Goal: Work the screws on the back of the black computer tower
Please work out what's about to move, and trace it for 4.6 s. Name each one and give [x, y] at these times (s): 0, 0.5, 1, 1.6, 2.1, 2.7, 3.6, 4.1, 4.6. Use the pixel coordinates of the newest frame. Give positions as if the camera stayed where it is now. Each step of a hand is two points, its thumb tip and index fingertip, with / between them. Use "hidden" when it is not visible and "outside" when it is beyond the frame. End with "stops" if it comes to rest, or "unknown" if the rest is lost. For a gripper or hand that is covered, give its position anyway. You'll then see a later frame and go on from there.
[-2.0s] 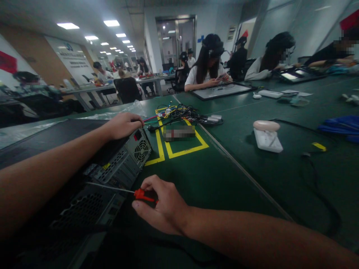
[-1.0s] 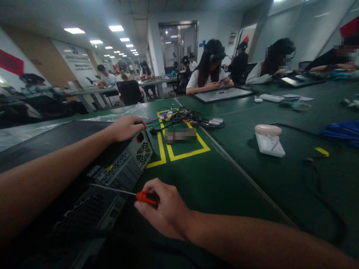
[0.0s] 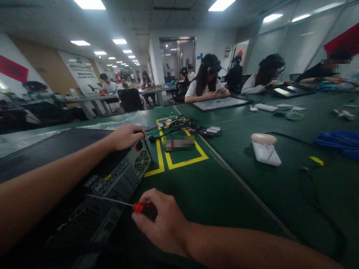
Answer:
right hand: [132, 218]/[138, 209] [132, 216]/[136, 209] [133, 222]/[135, 204] [116, 229]/[128, 202] [123, 228]/[131, 205] [130, 218]/[135, 208] stops

